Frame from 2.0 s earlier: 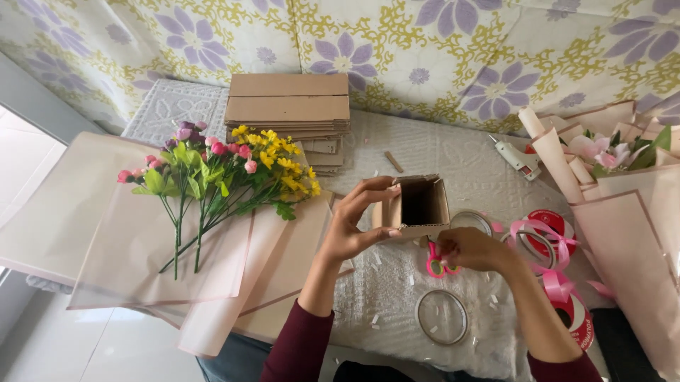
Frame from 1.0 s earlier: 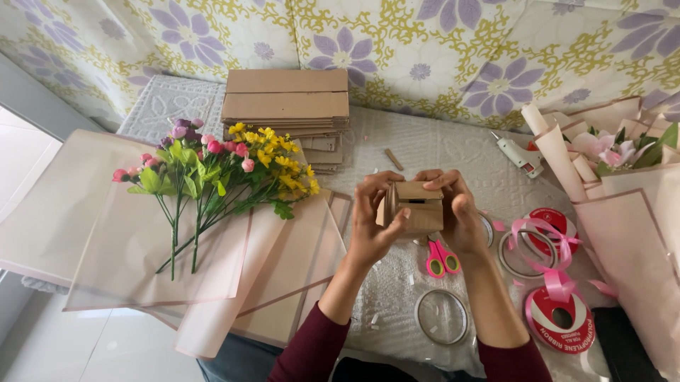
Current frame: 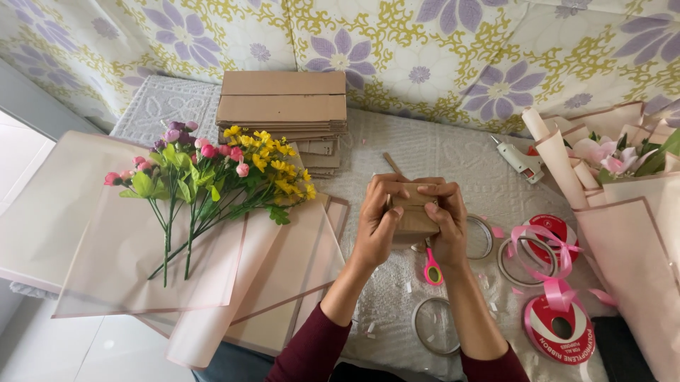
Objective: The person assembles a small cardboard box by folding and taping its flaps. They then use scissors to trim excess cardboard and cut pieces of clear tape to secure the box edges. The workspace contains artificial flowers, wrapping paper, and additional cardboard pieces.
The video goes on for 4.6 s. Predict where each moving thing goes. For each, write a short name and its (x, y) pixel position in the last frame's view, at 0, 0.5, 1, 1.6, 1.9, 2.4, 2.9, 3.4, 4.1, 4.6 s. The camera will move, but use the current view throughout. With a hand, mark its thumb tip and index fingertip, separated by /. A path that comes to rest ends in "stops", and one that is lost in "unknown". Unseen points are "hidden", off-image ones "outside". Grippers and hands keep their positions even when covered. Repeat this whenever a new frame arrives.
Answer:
small cardboard box: (412, 211) (413, 213) (413, 211) (415, 214) (413, 219) (399, 237) (393, 257) (453, 297) (465, 250) (389, 239)
pink-handled scissors: (432, 264) (432, 264) (432, 264) (432, 264) (435, 261) (438, 267) (436, 269) (437, 234) (461, 197) (461, 235)
left hand: (398, 207)/(407, 199) (399, 197)/(408, 191) (397, 194)/(401, 179) (416, 220)/(408, 173) (408, 200)/(419, 189) (403, 191)/(408, 204) (359, 276)/(397, 174) (423, 352)/(454, 242) (463, 299)/(469, 216) (392, 252)/(416, 186)
right hand: (430, 205)/(422, 197) (441, 222)/(426, 190) (418, 224)/(427, 191) (415, 262)/(442, 181) (423, 280)/(438, 272) (436, 279)/(452, 259) (435, 284)/(446, 263) (434, 258)/(434, 247) (441, 236)/(439, 221) (460, 275)/(447, 223)

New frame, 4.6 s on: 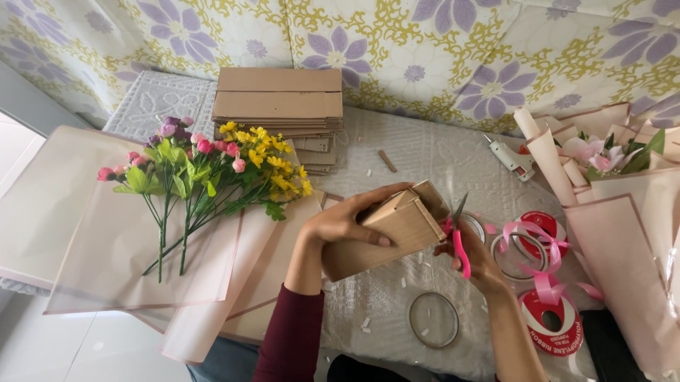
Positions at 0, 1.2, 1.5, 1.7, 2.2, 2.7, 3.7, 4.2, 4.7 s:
small cardboard box: (385, 233) (388, 236) (390, 237) (390, 238) (392, 242) (394, 252) (394, 239) stops
pink-handled scissors: (455, 230) (452, 246) (455, 248) (455, 247) (455, 242) (455, 244) (460, 270) stops
left hand: (388, 246)/(411, 181) (388, 252)/(413, 194) (392, 253)/(416, 193) (391, 255)/(415, 195) (393, 260)/(420, 198) (398, 267)/(430, 215) (403, 249)/(420, 191) stops
right hand: (454, 269)/(442, 218) (439, 278)/(447, 258) (446, 273)/(451, 257) (448, 270)/(455, 258) (446, 269)/(454, 257) (463, 260)/(457, 251) (441, 298)/(444, 262) (445, 299)/(446, 271) (447, 302)/(442, 267)

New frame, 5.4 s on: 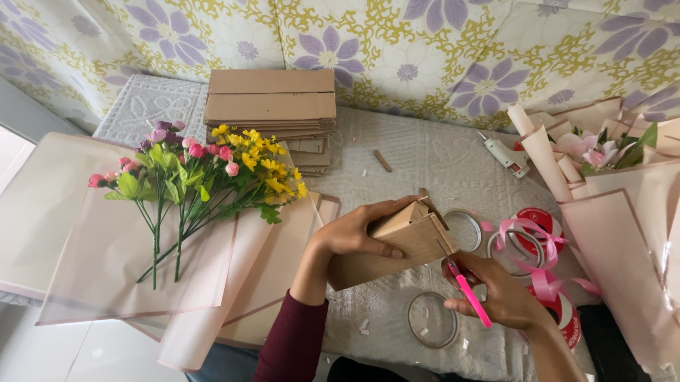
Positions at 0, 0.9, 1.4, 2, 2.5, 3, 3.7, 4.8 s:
small cardboard box: (392, 245) (394, 248) (395, 257) (391, 257) (410, 228) (413, 235) (418, 242) (423, 233)
pink-handled scissors: (455, 272) (454, 266) (455, 272) (455, 253) (451, 254) (441, 264) (447, 262) (446, 274)
left hand: (399, 257)/(419, 196) (402, 260)/(420, 203) (404, 272)/(425, 218) (400, 269)/(426, 211) (407, 257)/(417, 204) (408, 236)/(417, 222) (413, 231)/(415, 211) (401, 212)/(415, 194)
right hand: (444, 302)/(450, 282) (443, 295)/(455, 288) (439, 299)/(438, 246) (442, 288)/(454, 275) (454, 270)/(464, 262) (447, 277)/(441, 266) (446, 255)/(434, 245) (438, 226)/(423, 194)

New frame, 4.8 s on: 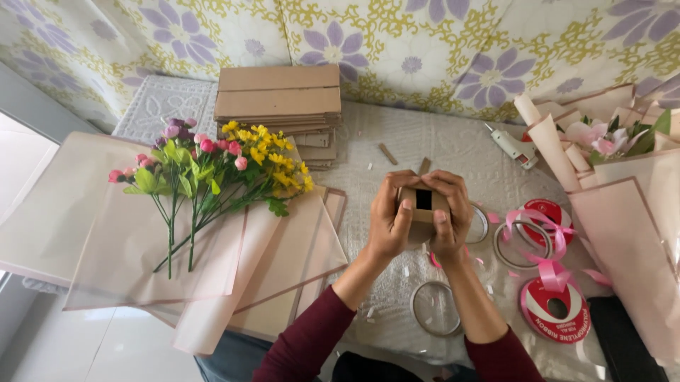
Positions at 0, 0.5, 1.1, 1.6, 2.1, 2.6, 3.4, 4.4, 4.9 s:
pink-handled scissors: (435, 258) (435, 258) (435, 258) (453, 246) (519, 215) (573, 139) hidden (534, 77) (543, 90)
roll of clear tape: (437, 308) (437, 308) (437, 308) (442, 303) (476, 267) (483, 204) (478, 190) (458, 176) (456, 175)
left hand: (403, 198)/(417, 181) (400, 193)/(413, 179) (405, 243)/(402, 208) (436, 338)/(438, 276) (466, 312)/(464, 218) (477, 248)/(483, 151) (485, 220)/(486, 155) (449, 190)/(449, 191) (445, 187)/(452, 188)
right hand: (439, 212)/(425, 181) (432, 210)/(425, 179) (452, 227)/(459, 222) (447, 260)/(458, 247) (488, 249)/(486, 201) (468, 193)/(490, 167) (489, 200)/(506, 152) (463, 172)/(487, 137) (458, 176)/(485, 139)

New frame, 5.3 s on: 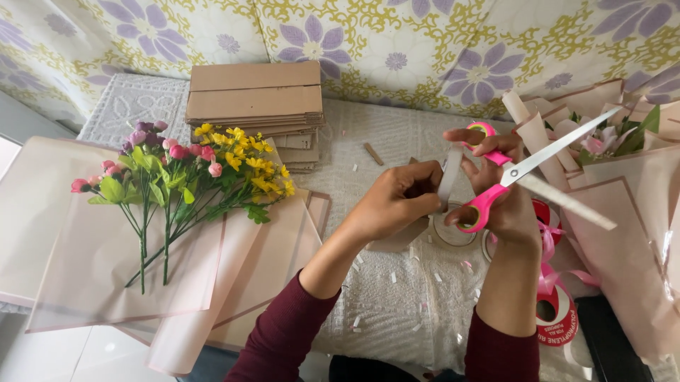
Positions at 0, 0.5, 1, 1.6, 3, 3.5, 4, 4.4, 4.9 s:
pink-handled scissors: (510, 175) (482, 200) (494, 181) (462, 199) (531, 175) (532, 153) (522, 150) stops
roll of clear tape: (449, 178) (446, 175) (452, 165) (444, 169) (466, 191) (475, 190) (471, 188) (469, 189) (476, 188)
left hand: (435, 199)/(440, 200) (446, 192)/(444, 207) (441, 200)/(454, 205) (442, 185)/(449, 212) (433, 178)/(441, 158) (426, 188)/(443, 192) (430, 191)/(437, 196) (425, 193)/(435, 197) (438, 188)/(443, 196)
right hand: (445, 221)/(484, 153) (426, 206)/(469, 175) (428, 206)/(476, 159) (423, 195)/(460, 178) (462, 233)/(482, 161) (521, 196)/(493, 165) (510, 193)/(484, 164) (510, 193)/(483, 163) (518, 187)/(485, 163)

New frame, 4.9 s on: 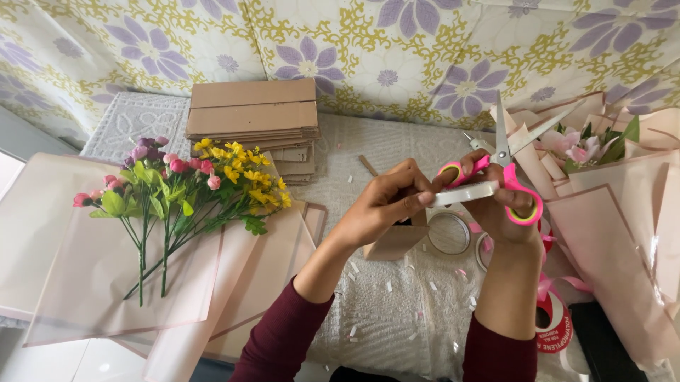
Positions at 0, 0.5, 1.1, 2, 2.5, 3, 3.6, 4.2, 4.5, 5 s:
pink-handled scissors: (504, 158) (510, 160) (504, 160) (507, 151) (497, 153) (492, 157) (503, 145) (476, 150) (497, 155) (489, 189)
roll of clear tape: (463, 194) (462, 196) (459, 197) (469, 182) (468, 186) (466, 187) (468, 172) (456, 188) (453, 184) (452, 180)
left hand: (427, 194)/(432, 202) (421, 200)/(430, 197) (417, 200)/(428, 197) (433, 201)/(440, 183) (435, 188)/(442, 184) (433, 192)/(437, 189) (433, 189)/(437, 169) (463, 220)/(458, 155) (456, 214)/(453, 158) (444, 214)/(445, 173)
right hand: (504, 193)/(472, 171) (500, 205)/(475, 175) (497, 205)/(471, 175) (513, 174)/(475, 165) (502, 164)/(463, 182) (483, 165)/(461, 177) (477, 162)/(475, 164) (448, 179)/(450, 177) (479, 185)/(466, 160) (428, 222)/(476, 169)

